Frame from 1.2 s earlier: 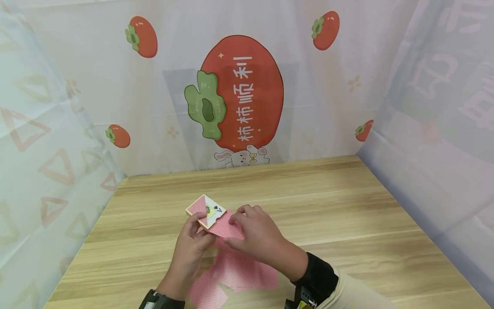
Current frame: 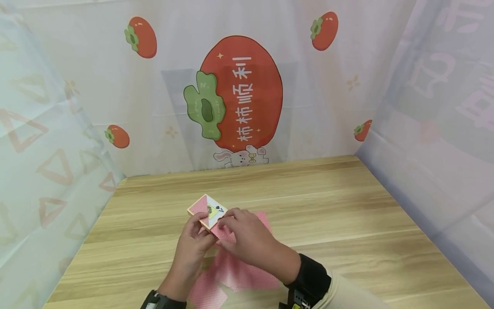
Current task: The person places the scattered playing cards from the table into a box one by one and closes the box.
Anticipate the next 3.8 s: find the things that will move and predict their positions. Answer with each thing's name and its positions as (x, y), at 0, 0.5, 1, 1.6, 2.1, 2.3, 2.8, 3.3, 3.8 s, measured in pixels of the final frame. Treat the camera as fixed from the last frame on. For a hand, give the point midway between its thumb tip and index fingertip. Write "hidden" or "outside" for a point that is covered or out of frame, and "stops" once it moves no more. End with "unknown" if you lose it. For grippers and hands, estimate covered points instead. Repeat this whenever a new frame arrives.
left hand: (209, 225) (213, 227) (212, 229) (207, 229) (201, 230) stops
right hand: (215, 238) (218, 226) (224, 219) (235, 214) (247, 215) (250, 218) (241, 234) (225, 244) (223, 248)

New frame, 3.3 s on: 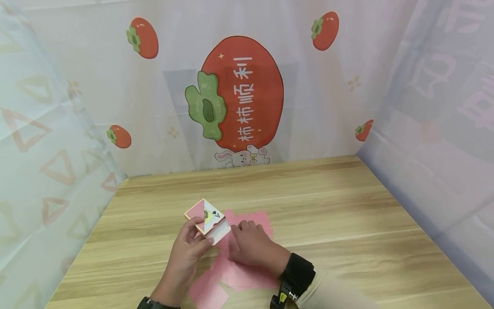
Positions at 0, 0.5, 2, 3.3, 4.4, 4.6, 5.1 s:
pink-backed playing card: (245, 247) (241, 247) (257, 238) (233, 231) (228, 231) (226, 230) (218, 228)
right hand: (226, 243) (224, 248) (248, 238) (228, 239) (219, 231) (216, 233) (213, 240)

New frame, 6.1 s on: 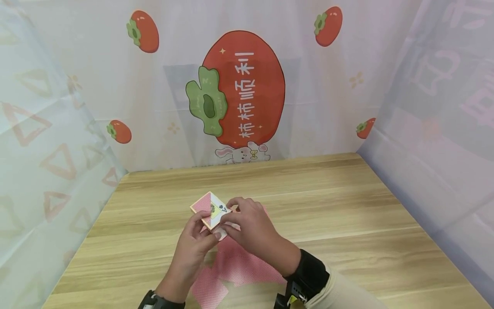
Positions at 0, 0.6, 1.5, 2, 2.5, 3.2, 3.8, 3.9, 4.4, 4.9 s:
playing card box: (211, 210) (208, 211) (199, 207) stops
pink-backed playing card: (287, 264) (287, 264) (287, 264) (287, 264) (287, 263) (293, 254) (301, 253) (302, 252) (305, 255) (301, 259)
left hand: (211, 225) (209, 226) (198, 221) stops
right hand: (217, 229) (222, 230) (260, 219) (273, 237) (284, 271) (289, 254) (294, 253) (296, 253) (299, 256) (293, 262)

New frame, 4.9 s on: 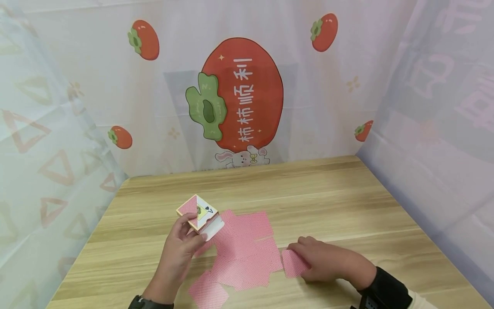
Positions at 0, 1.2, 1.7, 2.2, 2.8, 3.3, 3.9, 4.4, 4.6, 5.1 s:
playing card box: (198, 213) (203, 213) (206, 213) (208, 213) (208, 212) (209, 212) (208, 212) (216, 216) stops
pink-backed playing card: (301, 262) (256, 237) (245, 230) (236, 228) (230, 228) (227, 229) (221, 228) hidden hidden hidden
left hand: (197, 227) (202, 229) (204, 228) (207, 228) (209, 226) (212, 226) (209, 226) (216, 232) stops
right hand: (293, 264) (251, 245) (237, 237) (230, 235) (222, 234) (218, 235) (217, 237) (221, 228) (222, 226) (225, 222)

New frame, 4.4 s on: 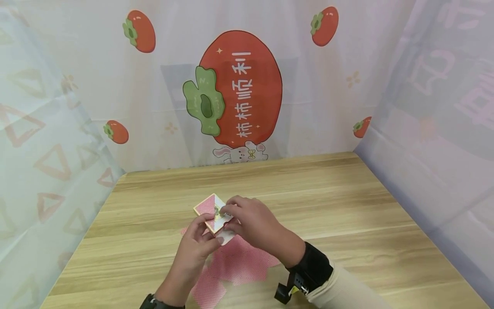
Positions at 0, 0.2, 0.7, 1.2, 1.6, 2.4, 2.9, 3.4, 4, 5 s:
playing card box: (214, 213) (214, 214) (212, 214) (201, 211) (198, 211) (197, 213) (198, 214) (198, 214) (199, 213) (203, 212)
pink-backed playing card: hidden hidden hidden hidden hidden hidden (246, 248) (243, 248) (250, 243) (250, 232)
left hand: (214, 229) (215, 230) (211, 230) (200, 227) (198, 226) (197, 228) (197, 230) (198, 230) (199, 227) (202, 227)
right hand: (219, 224) (220, 222) (224, 219) (245, 214) (253, 225) (234, 236) (228, 247) (233, 250) (238, 245) (243, 235)

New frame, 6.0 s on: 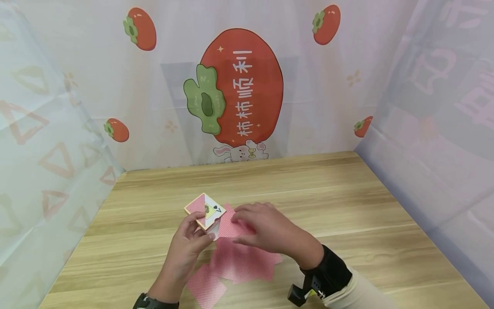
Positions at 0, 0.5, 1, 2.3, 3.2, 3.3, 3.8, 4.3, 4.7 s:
playing card box: (205, 211) (205, 211) (203, 210) (220, 198) (202, 196) (200, 196) (198, 197) (194, 203) (197, 207)
pink-backed playing card: (238, 226) (228, 226) (222, 225) hidden hidden hidden hidden hidden hidden
left hand: (205, 226) (207, 225) (206, 224) (220, 214) (202, 211) (200, 211) (198, 212) (194, 218) (197, 222)
right hand: (228, 234) (221, 233) (217, 231) (234, 201) (264, 203) (267, 206) (275, 229) (267, 250) (258, 262)

